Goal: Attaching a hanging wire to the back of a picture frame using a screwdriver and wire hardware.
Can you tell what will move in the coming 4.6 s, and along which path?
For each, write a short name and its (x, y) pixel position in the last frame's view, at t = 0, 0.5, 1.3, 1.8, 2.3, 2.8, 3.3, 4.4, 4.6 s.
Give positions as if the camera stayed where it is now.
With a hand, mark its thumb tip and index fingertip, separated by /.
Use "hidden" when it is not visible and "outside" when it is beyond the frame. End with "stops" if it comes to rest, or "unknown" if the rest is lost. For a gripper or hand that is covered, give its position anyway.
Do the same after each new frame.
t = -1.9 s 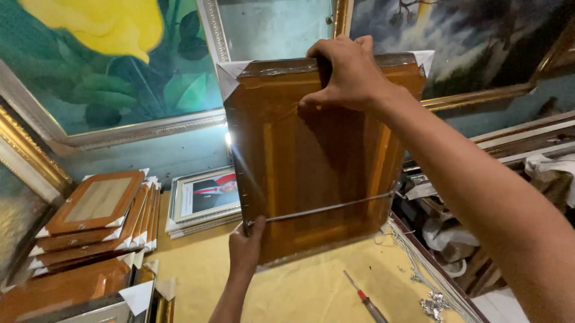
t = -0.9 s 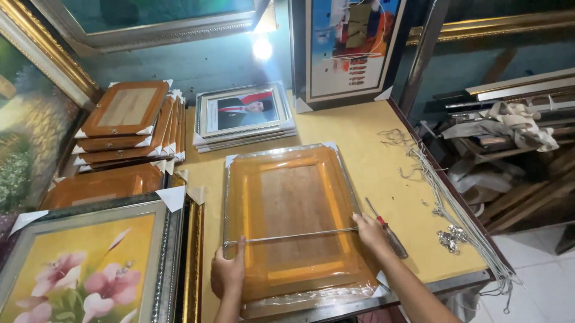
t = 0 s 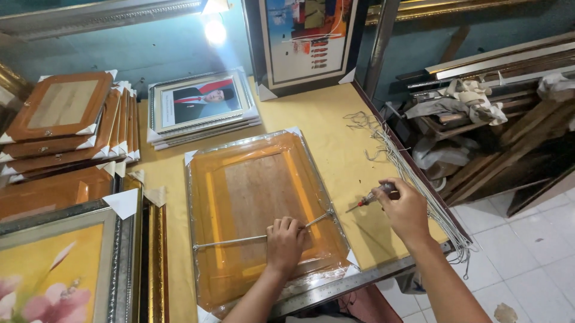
screwdriver with red collar: (372, 196) (353, 191) (346, 194) (351, 192) (345, 191) (346, 193) (352, 188) (351, 195) (350, 195)
right hand: (375, 190)/(380, 184) (353, 183)/(359, 176) (347, 192)/(349, 188) (340, 174)/(369, 185) (335, 186)/(348, 181) (344, 197)/(361, 186) (356, 189)/(354, 180) (350, 195)/(356, 185) (350, 195)/(356, 186)

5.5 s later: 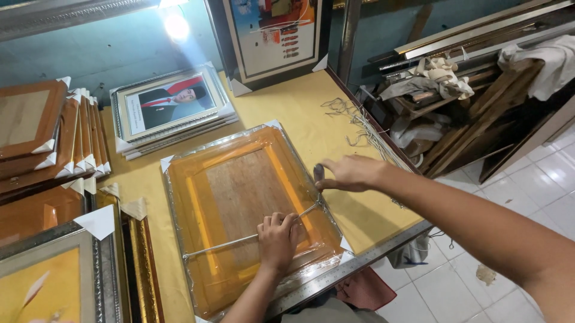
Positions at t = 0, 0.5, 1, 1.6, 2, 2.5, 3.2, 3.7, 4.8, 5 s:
screwdriver with red collar: (319, 178) (299, 155) (312, 156) (344, 168) (338, 176) (338, 177) (339, 180) (337, 184) stops
right hand: (314, 186)/(322, 174) (313, 167)/(325, 169) (312, 149)/(311, 147) (345, 163)/(352, 154) (339, 172)/(344, 159) (338, 172)/(343, 163) (330, 170)/(357, 179) (347, 186)/(337, 180) (327, 178)/(347, 180) (337, 188)/(333, 188)

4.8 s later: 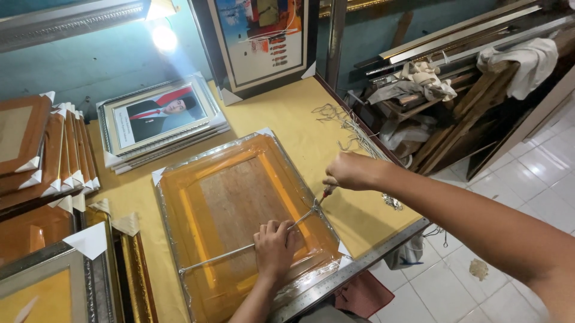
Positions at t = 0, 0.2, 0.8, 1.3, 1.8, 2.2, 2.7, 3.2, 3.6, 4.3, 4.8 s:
screwdriver with red collar: (329, 188) (330, 189) (328, 188) (328, 189) (327, 186) (325, 187) (327, 187) (328, 188) (330, 190) (357, 181) (327, 188)
right hand: (323, 182)/(343, 184) (333, 193)/(329, 192) (335, 188)/(334, 195) (330, 189)/(331, 186) (321, 173)/(331, 172) (345, 177)/(332, 191) (334, 188)/(331, 183) (323, 177)/(330, 175) (321, 177)/(341, 182) (373, 177)/(360, 180) (320, 197)/(325, 195)

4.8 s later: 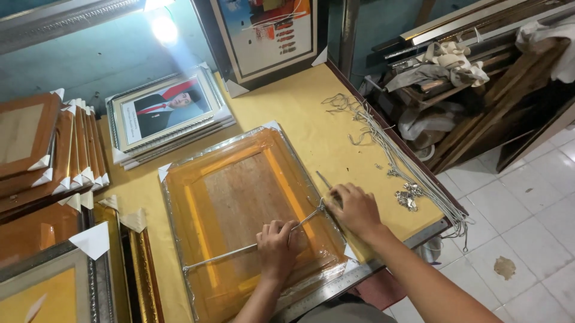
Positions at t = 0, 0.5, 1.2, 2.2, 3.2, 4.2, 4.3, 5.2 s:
screwdriver with red collar: (332, 190) (339, 184) (339, 184) (339, 184) (214, 233) (147, 270) (143, 272) (152, 272)
white hanging cord with metal hooks: (253, 246) (260, 239) (276, 212) (273, 224) (233, 255) (231, 265) stops
left hand: (293, 232)/(298, 226) (296, 224)/(300, 221) (325, 203)/(322, 206) (324, 207)/(321, 193) (226, 281)/(206, 265) (216, 288)/(193, 278) stops
right hand: (325, 198)/(331, 195) (329, 211)/(326, 209) (329, 205)/(332, 200) (384, 166)/(382, 164) (229, 230)/(233, 225) (139, 263)/(157, 252) (136, 265)/(153, 256) (148, 272)/(173, 253)

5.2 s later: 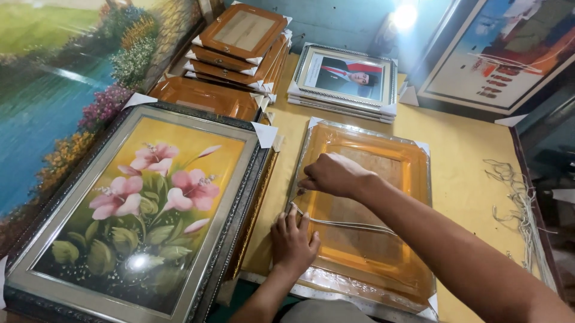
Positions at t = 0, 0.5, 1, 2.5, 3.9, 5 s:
screwdriver with red collar: (305, 186) (292, 180) (295, 187) (293, 184) (294, 188) (293, 191)
right hand: (299, 183)/(321, 184) (293, 186)/(290, 166) (304, 190)/(295, 194) (297, 188)/(286, 176) (300, 189)/(296, 190) (291, 196)/(296, 188)

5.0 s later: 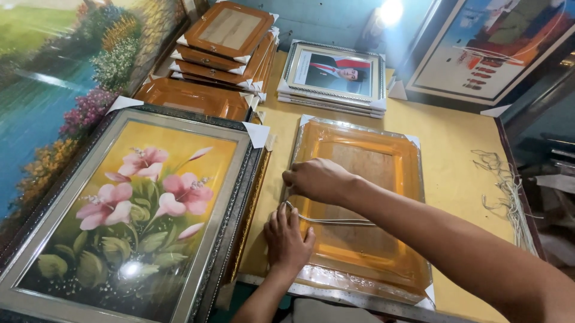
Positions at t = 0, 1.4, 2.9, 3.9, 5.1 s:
screwdriver with red collar: (289, 188) (298, 185) (342, 199) stops
white hanging cord with metal hooks: (349, 222) (350, 220) (376, 221) (365, 217) (375, 222)
left hand: (310, 229)/(295, 211) (310, 229)/(296, 210) (309, 229)/(293, 212) (347, 230)/(346, 226) (424, 236)/(424, 223)
right hand: (288, 194)/(293, 186) (298, 194)/(295, 173) (286, 191)/(293, 201) (427, 209)/(426, 210) (502, 239)/(491, 237)

